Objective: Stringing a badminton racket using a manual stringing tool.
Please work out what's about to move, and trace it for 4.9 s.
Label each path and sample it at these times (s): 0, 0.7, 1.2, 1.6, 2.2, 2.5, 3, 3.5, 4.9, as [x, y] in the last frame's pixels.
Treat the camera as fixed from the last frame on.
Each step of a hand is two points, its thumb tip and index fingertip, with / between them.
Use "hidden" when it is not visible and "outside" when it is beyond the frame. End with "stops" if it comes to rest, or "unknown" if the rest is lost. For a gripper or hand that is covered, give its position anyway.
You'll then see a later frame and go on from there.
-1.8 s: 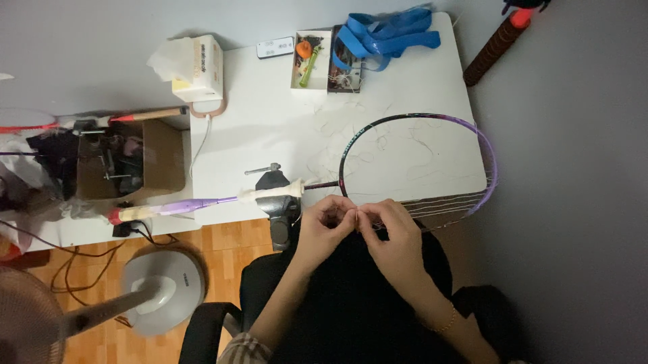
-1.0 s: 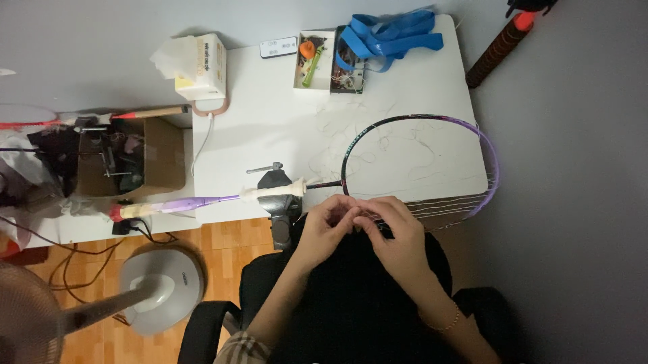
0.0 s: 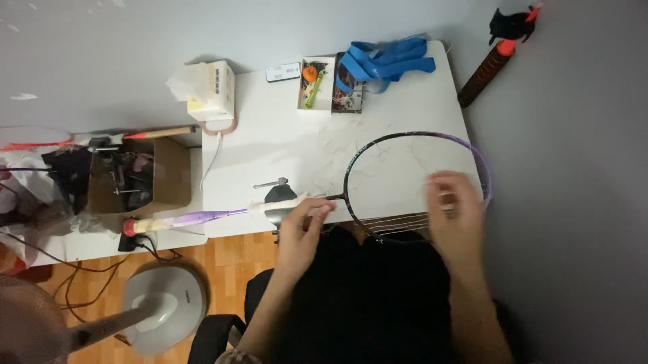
thin white racket string: [385, 204] [419, 207] [416, 187] [355, 236] [428, 172] [442, 177] [444, 187] [409, 216] [414, 206]
left hand: [328, 208]/[332, 206] [265, 171]/[254, 156] [344, 166]/[347, 157] [411, 182]/[414, 193] [430, 133]/[426, 143] [405, 137]/[412, 141] [401, 148]/[415, 149] [336, 228]/[338, 208] [368, 173]/[374, 179]
right hand: [431, 189]/[431, 185] [495, 192]/[489, 190] [513, 175]/[504, 180] [367, 218]/[365, 223] [462, 185]/[445, 165] [493, 186]/[504, 183] [502, 203]/[509, 213] [500, 193]/[512, 188] [523, 210]/[506, 241]

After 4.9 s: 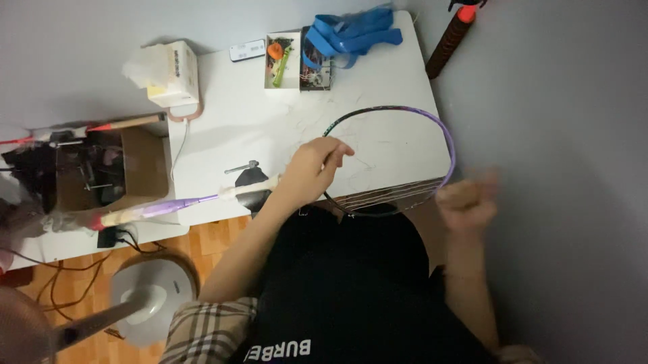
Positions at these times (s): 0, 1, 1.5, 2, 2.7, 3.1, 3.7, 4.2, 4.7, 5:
thin white racket string: [390, 178] [398, 143] [337, 79] [325, 114] [413, 158] [335, 155] [407, 174] [407, 187] [348, 173] [368, 192]
left hand: [340, 147]/[347, 153] [366, 110]/[355, 131] [233, 50]/[232, 51] [252, 34]/[255, 46] [392, 155]/[387, 166] [312, 67]/[314, 87] [380, 176]/[381, 176] [367, 186]/[372, 188] [247, 115]/[248, 116] [314, 188]/[319, 190]
right hand: [496, 173]/[481, 205] [463, 151]/[459, 141] [452, 191]/[436, 169] [395, 174]/[386, 177] [454, 149]/[433, 131] [362, 229]/[363, 237] [459, 158]/[441, 143] [462, 177]/[454, 192] [492, 143]/[507, 136] [486, 138]/[503, 146]

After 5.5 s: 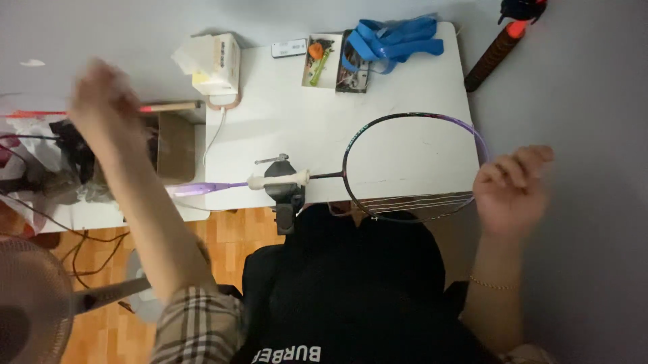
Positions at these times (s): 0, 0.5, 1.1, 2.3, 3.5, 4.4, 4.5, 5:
thin white racket string: [339, 207] [401, 131] [341, 184] [317, 150] [360, 198] [316, 210] [310, 208] [272, 151]
left hand: [96, 66]/[103, 73] [361, 119]/[363, 117] [374, 47]/[382, 27] [302, 104]/[308, 93] [352, 194]/[356, 195] [302, 219]/[328, 241] [311, 203]/[336, 211] [91, 49]/[117, 58]
right hand: [536, 157]/[549, 162] [526, 141]/[514, 149] [334, 226]/[310, 214] [357, 189]/[364, 189] [370, 189]/[371, 188] [318, 185]/[320, 183] [290, 240]/[281, 235] [312, 166]/[314, 147]

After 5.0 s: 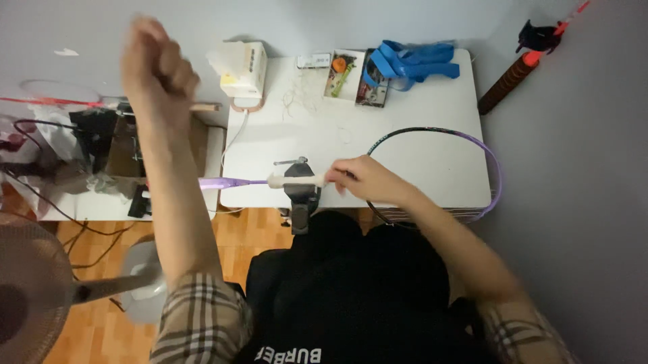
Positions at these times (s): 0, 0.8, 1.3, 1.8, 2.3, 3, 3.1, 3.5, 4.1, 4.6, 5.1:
thin white racket string: [294, 152] [303, 127] [345, 106] [362, 126] [315, 96] [350, 106] [357, 110] [320, 96] [322, 94] [304, 126] [314, 119]
left hand: [137, 34]/[160, 45] [247, 40]/[267, 51] [324, 131]/[336, 125] [363, 162]/[367, 167] [238, 58]/[245, 34] [318, 117]/[337, 103] [351, 147]/[354, 154] [248, 55]/[272, 30] [247, 76]/[288, 54] outside/[176, 10] [232, 68]/[260, 87]
right hand: [329, 171]/[333, 153] [339, 163]/[338, 170] [362, 93]/[353, 99] [369, 86]/[365, 110] [357, 112]/[365, 125] [373, 38]/[365, 61] [372, 27]/[360, 39] [343, 99]/[342, 109] [343, 95]/[345, 105] [333, 153]/[338, 162] [340, 144]/[330, 135]

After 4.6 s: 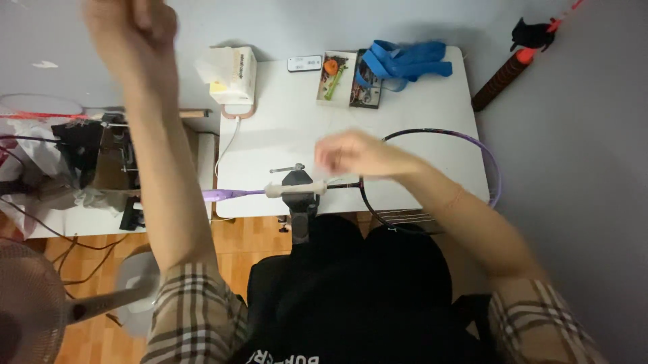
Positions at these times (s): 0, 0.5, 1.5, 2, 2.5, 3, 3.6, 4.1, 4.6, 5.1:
thin white racket string: [294, 131] [303, 124] [298, 125] [355, 180] [418, 201] [425, 203] [424, 208] [421, 206] [306, 105] [294, 116]
left hand: [117, 6]/[158, 21] [219, 76]/[249, 94] [221, 68]/[240, 71] [339, 193]/[348, 195] [306, 167]/[320, 170] [297, 151]/[310, 156] [317, 162]/[331, 170] [243, 139]/[252, 151] outside [271, 72]/[281, 78]
right hand: [324, 157]/[330, 165] [331, 148]/[321, 139] [325, 169]/[331, 176] [390, 155]/[382, 151] [501, 200]/[494, 202] [564, 222]/[578, 224] [499, 200]/[491, 204] [578, 208]/[578, 207] [331, 148]/[328, 159] [341, 130]/[346, 123]

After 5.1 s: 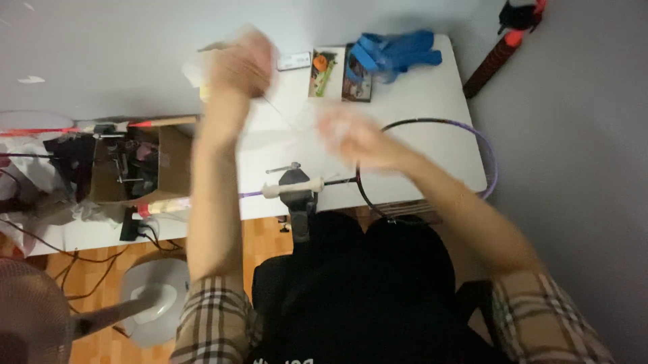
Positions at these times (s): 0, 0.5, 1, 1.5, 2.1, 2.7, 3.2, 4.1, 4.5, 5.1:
thin white racket string: [283, 116] [333, 124] [285, 115] [319, 113] [316, 120] [297, 150] [320, 142] [318, 142] [319, 140] [303, 126]
left hand: [258, 73]/[268, 79] [343, 156]/[347, 162] [248, 57]/[254, 66] [216, 60]/[237, 63] [302, 73]/[316, 89] [174, 67]/[193, 85] [337, 166]/[330, 174] [286, 112]/[327, 109] [305, 140]/[322, 124] [324, 168]/[321, 174]
right hand: [332, 127]/[337, 120] [351, 110]/[341, 108] [299, 125]/[303, 144] [373, 60]/[377, 86] [330, 156]/[333, 160] [323, 184]/[322, 187] [321, 131]/[314, 143] [322, 158]/[320, 154] [303, 142]/[300, 146] [313, 95]/[306, 90]

